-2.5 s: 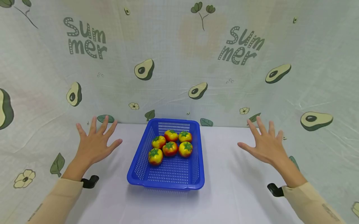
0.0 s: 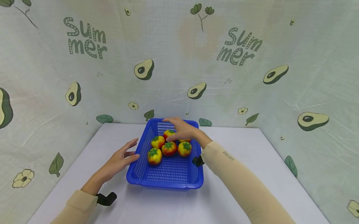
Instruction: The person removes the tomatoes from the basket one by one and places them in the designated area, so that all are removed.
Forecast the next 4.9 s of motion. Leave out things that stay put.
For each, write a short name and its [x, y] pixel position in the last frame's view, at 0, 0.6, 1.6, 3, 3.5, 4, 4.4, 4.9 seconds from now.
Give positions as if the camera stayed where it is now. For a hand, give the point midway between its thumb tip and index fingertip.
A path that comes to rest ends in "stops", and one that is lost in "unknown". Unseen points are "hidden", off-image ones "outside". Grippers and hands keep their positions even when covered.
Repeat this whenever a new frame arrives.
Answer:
yellow-red tomato: [155, 156] [155, 156] [154, 156] [175, 130] [204, 116] [215, 122] [213, 128] [213, 134]
right hand: [164, 131] [154, 142] [152, 157] [173, 131] [204, 116] [215, 122] [213, 128] [214, 134]

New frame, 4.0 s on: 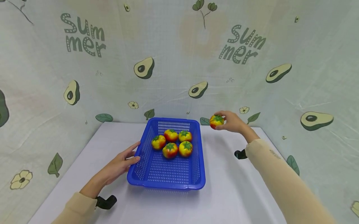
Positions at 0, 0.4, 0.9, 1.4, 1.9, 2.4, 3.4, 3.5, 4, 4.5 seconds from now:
yellow-red tomato: [217, 122] [215, 128] [215, 134] [213, 137] stops
right hand: [217, 122] [215, 128] [216, 134] [213, 136] [214, 137] [217, 133] [186, 124] [182, 125] [170, 136] [168, 144]

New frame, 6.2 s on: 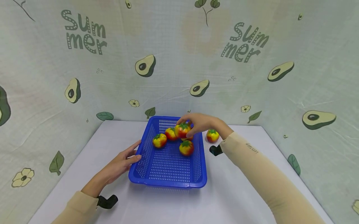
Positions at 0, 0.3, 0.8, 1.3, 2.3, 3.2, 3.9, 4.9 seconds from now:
yellow-red tomato: [183, 131] [198, 123] [216, 122] [229, 125] [230, 135] stops
right hand: [183, 132] [198, 125] [217, 123] [229, 126] [230, 136] [230, 137] [221, 125] [187, 141]

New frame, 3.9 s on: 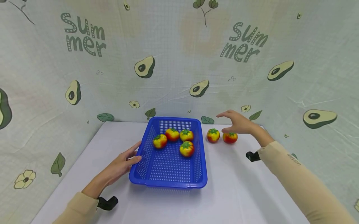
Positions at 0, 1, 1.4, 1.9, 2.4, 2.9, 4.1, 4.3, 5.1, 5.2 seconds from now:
yellow-red tomato: [187, 149] [187, 149] [187, 149] [186, 150] [186, 150] [190, 134] [248, 129] [249, 132] [247, 138] [247, 138]
right hand: [221, 125] [187, 142] [183, 147] [183, 153] [182, 155] [187, 136] [247, 128] [248, 131] [246, 138] [245, 138]

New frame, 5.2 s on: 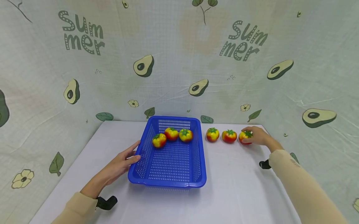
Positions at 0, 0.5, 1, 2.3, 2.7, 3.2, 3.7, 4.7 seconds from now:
right hand: [245, 137] [244, 137] [246, 133] [197, 115] [178, 119] [164, 127] [158, 134] [156, 144]

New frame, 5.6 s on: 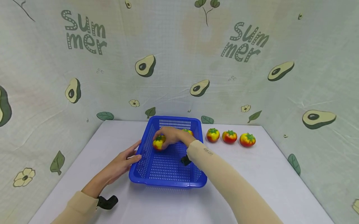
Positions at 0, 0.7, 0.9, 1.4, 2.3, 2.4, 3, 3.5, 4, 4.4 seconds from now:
yellow-red tomato: [160, 142] [184, 126] [196, 125] [216, 131] [220, 145] [219, 147] [218, 150] stops
right hand: [157, 145] [182, 129] [194, 127] [214, 133] [219, 148] [218, 149] [217, 152] [217, 151] [217, 140] [205, 128]

